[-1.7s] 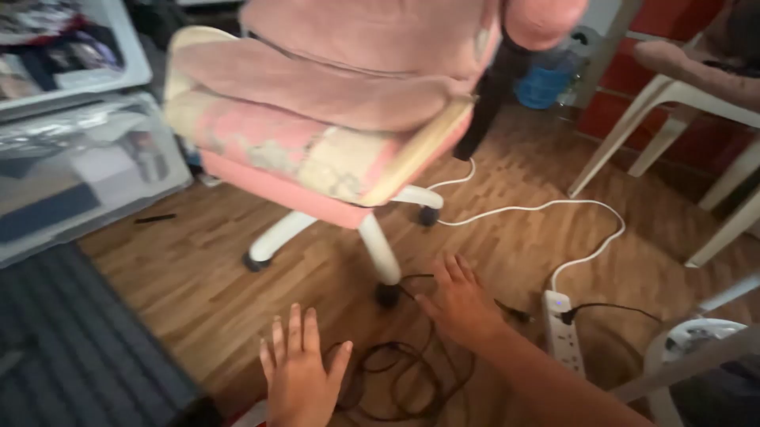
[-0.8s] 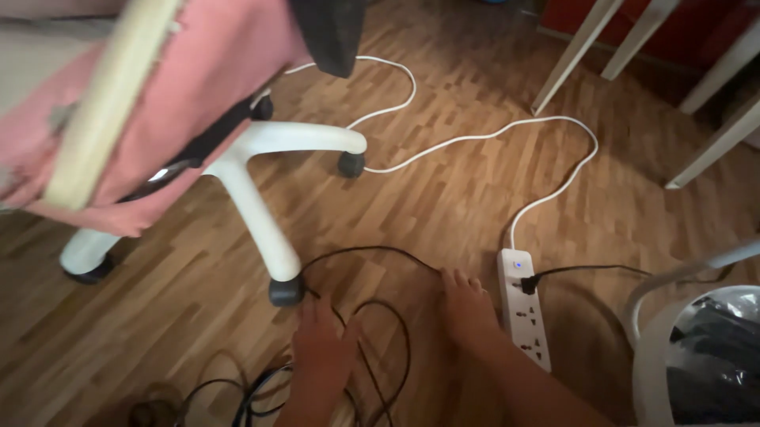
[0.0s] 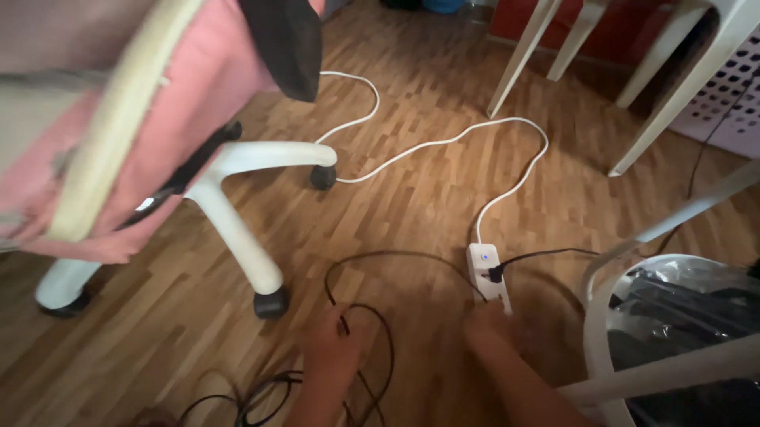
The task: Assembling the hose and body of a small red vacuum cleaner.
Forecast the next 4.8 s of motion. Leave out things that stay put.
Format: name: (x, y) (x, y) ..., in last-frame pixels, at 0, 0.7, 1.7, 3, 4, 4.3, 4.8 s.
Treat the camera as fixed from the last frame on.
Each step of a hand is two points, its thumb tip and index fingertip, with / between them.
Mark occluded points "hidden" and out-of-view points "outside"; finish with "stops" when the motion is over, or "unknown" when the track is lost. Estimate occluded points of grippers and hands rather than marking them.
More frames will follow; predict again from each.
black power cord with plug: (338, 308) (270, 362) (191, 393) outside (171, 403) (189, 385) (204, 369)
left hand: (358, 323)/(344, 304) (280, 382)/(251, 348) (171, 377)/(160, 374) (56, 420)/(44, 405) (159, 377)/(156, 373) (175, 363)/(174, 360) (192, 337)/(191, 337)
right hand: (475, 321)/(480, 317) (411, 305)/(409, 309) (380, 309)/(379, 301) (310, 302)/(314, 288) (328, 291)/(331, 284) (331, 284)/(332, 275) (336, 284)/(337, 276)

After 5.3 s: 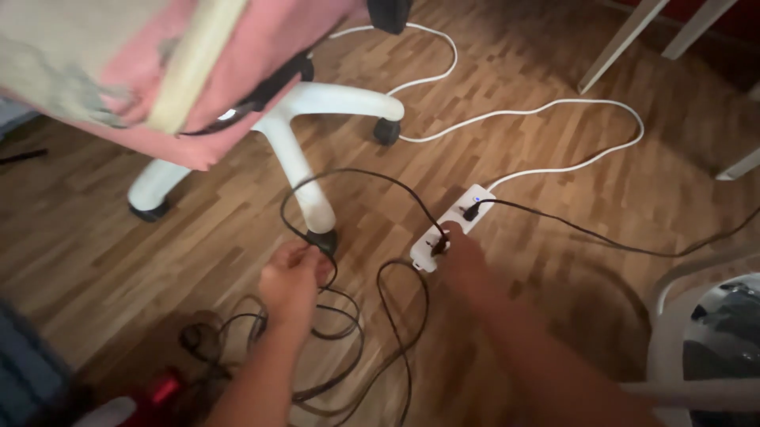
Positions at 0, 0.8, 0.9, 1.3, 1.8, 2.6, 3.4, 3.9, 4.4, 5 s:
black power cord with plug: (332, 270) (127, 378) (127, 378) (127, 378) hidden hidden hidden hidden hidden hidden
left hand: (314, 249)/(311, 244) outside outside outside outside outside outside outside outside outside/(13, 302)
right hand: (439, 259)/(442, 230) outside outside outside outside outside outside outside outside outside

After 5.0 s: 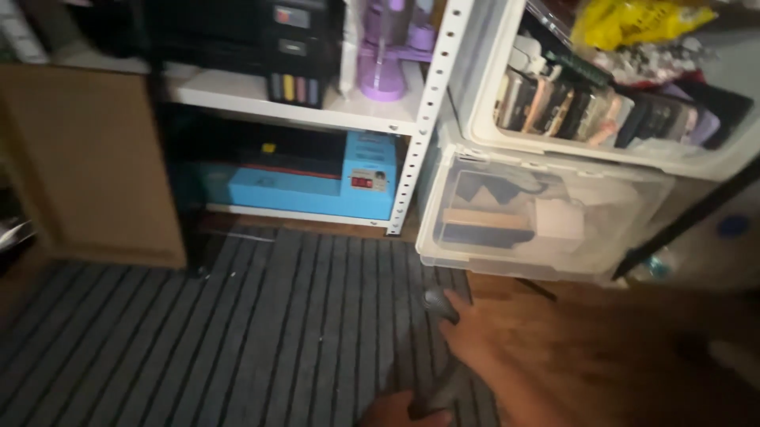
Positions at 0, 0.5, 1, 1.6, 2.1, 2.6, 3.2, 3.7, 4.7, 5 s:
gray ribbed vacuum hose: (454, 377) (415, 414) outside hidden hidden hidden hidden hidden hidden hidden
right hand: (440, 321)/(447, 289) (393, 376)/(395, 339) outside/(277, 394) unknown

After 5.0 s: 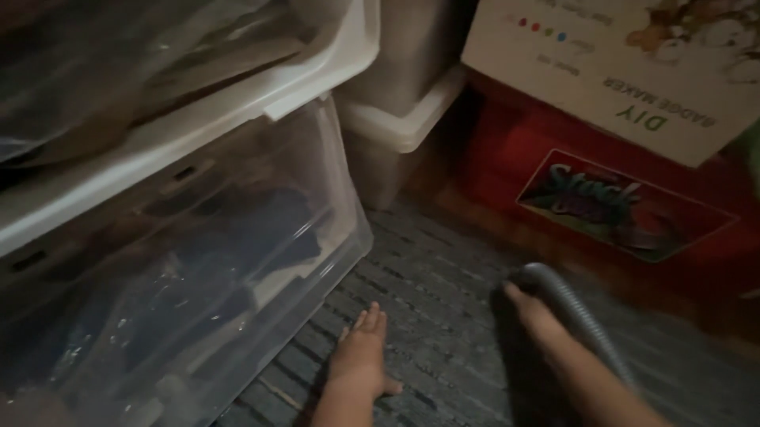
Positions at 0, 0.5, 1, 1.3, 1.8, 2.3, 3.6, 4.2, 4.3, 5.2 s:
gray ribbed vacuum hose: (578, 317) (469, 400) (571, 366) (584, 350) (491, 350) (497, 342) (487, 371) (469, 288) (463, 293) (476, 361)
left hand: (397, 397)/(379, 314) (390, 394)/(382, 320) (405, 401)/(387, 315) (387, 385)/(359, 326) outside/(292, 391) outside/(277, 387) (311, 421)/(289, 356) (278, 417)/(297, 354) (283, 417)/(297, 353) (205, 422)/(236, 363)
right hand: (502, 287)/(509, 302) (410, 364)/(416, 344) (485, 359)/(492, 352) (479, 342)/(484, 347) (413, 333)/(419, 332) (406, 325)/(408, 316) (411, 324)/(424, 321) (382, 269)/(389, 272) (377, 272)/(388, 273) (354, 357)/(369, 326)

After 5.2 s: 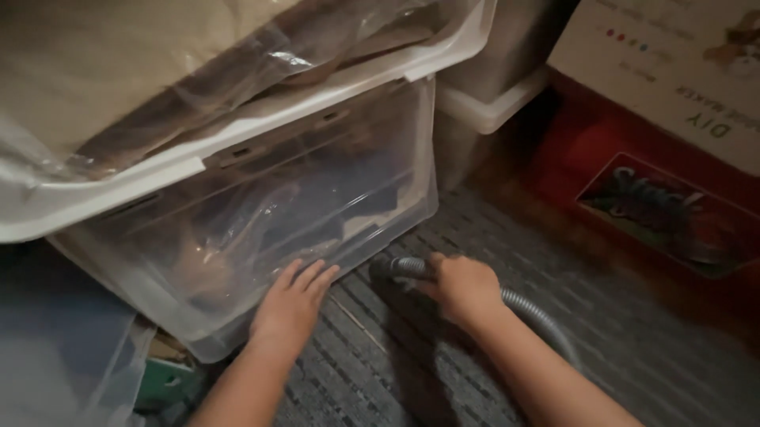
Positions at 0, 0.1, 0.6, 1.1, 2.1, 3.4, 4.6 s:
gray ribbed vacuum hose: (517, 305) (530, 314) (475, 353) (514, 372) (603, 417) (538, 297) (435, 332)
left hand: (307, 309)/(330, 276) (311, 305)/(330, 274) (318, 304)/(333, 275) (314, 301)/(332, 273) (372, 299)/(380, 268) (412, 313)/(400, 276) (408, 315)/(391, 269)
right hand: (422, 284)/(434, 267) (427, 279)/(445, 271) (364, 312)/(387, 302) (431, 269)/(421, 238) (498, 252)/(499, 251) (508, 259)/(483, 244) (431, 262)/(426, 246)

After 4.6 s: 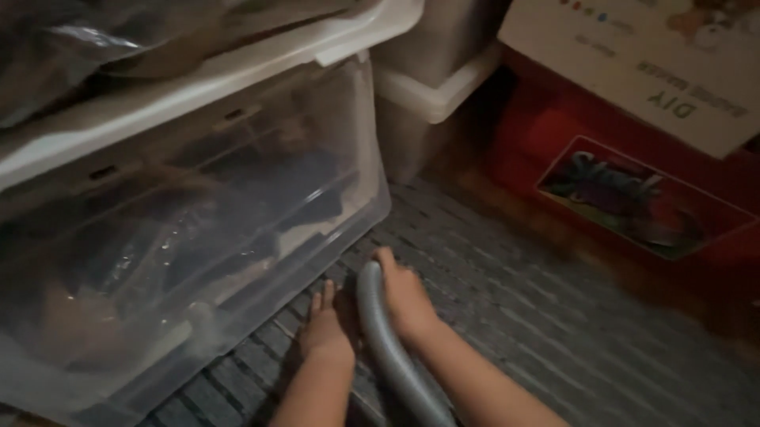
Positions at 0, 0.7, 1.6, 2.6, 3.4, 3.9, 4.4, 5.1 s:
gray ribbed vacuum hose: (392, 353) (548, 337) (566, 345) (566, 375) (705, 391) outside (661, 378) (574, 326)
left hand: (362, 334)/(340, 283) (398, 336)/(368, 283) (424, 337)/(388, 276) (557, 327)/(572, 288) outside/(715, 386) (695, 421)/(674, 395) (468, 308)/(445, 261) (469, 312)/(439, 252)
right hand: (382, 274)/(375, 256) (542, 254)/(536, 247) (573, 271)/(575, 258) (566, 300)/(558, 285) (743, 396)/(757, 373) outside (682, 317)/(683, 330) (599, 272)/(584, 277)

